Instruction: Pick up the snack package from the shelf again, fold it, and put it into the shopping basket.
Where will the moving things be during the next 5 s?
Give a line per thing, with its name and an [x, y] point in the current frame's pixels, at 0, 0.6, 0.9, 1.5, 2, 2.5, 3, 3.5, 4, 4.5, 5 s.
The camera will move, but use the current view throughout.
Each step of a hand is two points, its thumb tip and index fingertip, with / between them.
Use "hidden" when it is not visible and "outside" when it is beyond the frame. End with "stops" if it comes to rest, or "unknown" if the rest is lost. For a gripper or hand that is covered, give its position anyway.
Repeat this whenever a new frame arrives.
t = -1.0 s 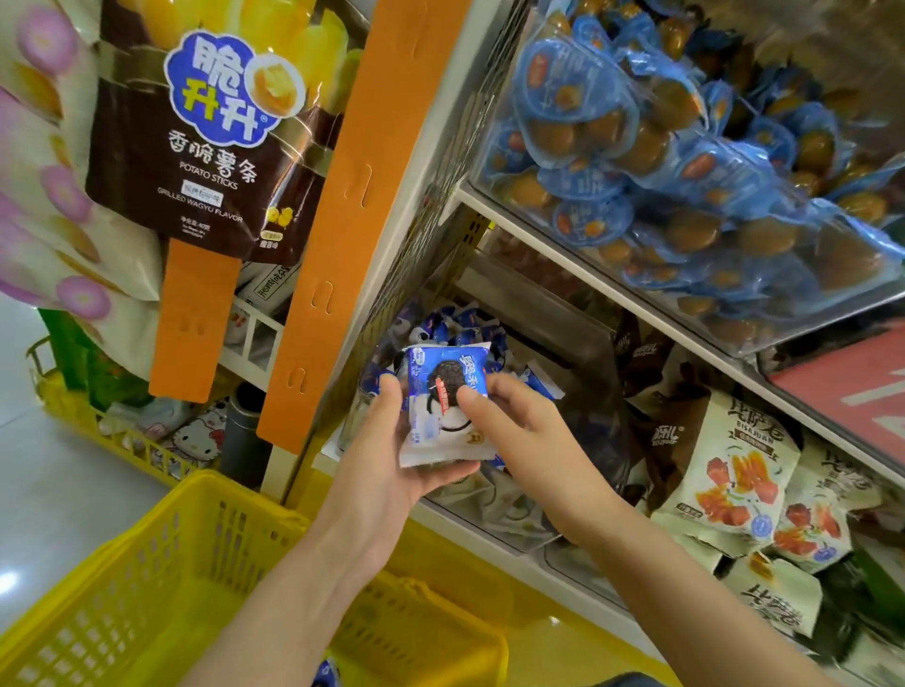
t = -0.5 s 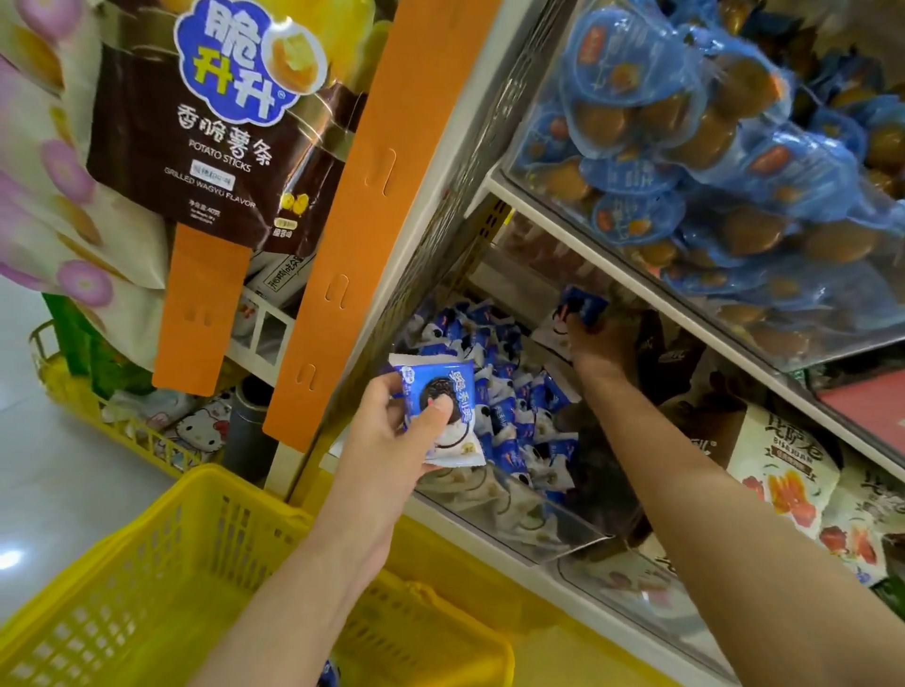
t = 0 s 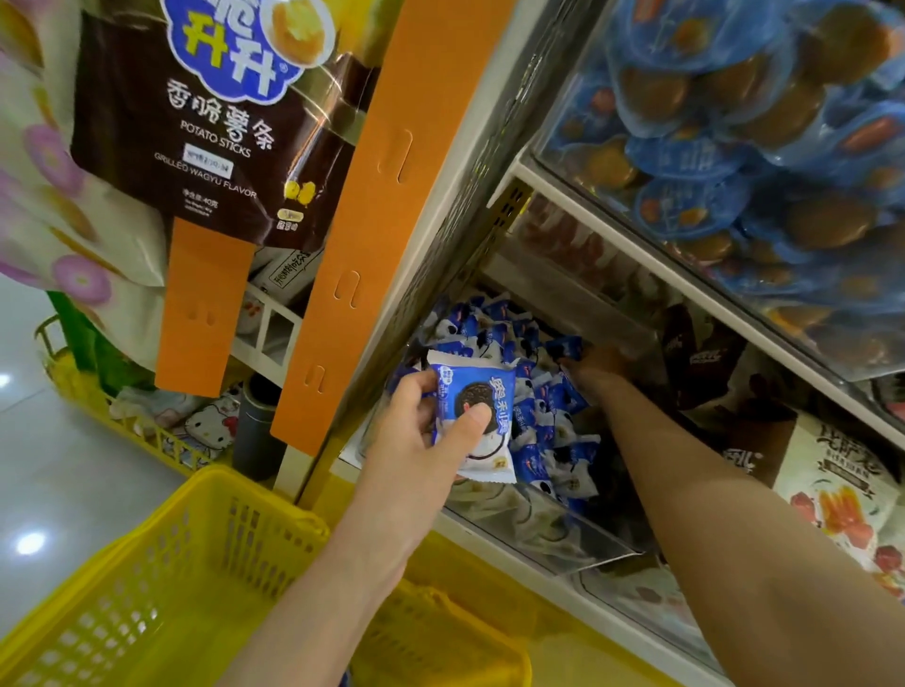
blue and white Oreo snack packet: [474, 418] [482, 432] [479, 431] [476, 441] [481, 480] [504, 440] [508, 448] [490, 448] [537, 419] [606, 354] [587, 350]
left hand: [482, 400]/[462, 366] [472, 408]/[474, 392] [469, 401]/[471, 382] [475, 411]/[476, 395] [485, 410]/[500, 422] [459, 396]/[490, 398] [510, 443]/[486, 391] [497, 425]/[482, 378] [516, 429]/[522, 431] [484, 434]/[488, 406] [468, 461]/[465, 461]
right hand: [559, 355]/[581, 362] [578, 369]/[586, 374] [575, 410]/[576, 403] [490, 389]/[478, 393] [483, 448]/[483, 439] [541, 454]/[534, 444] [508, 487]/[517, 425] [512, 431]/[487, 433] [562, 415]/[529, 417] [608, 337]/[611, 348] [589, 347]/[605, 338]

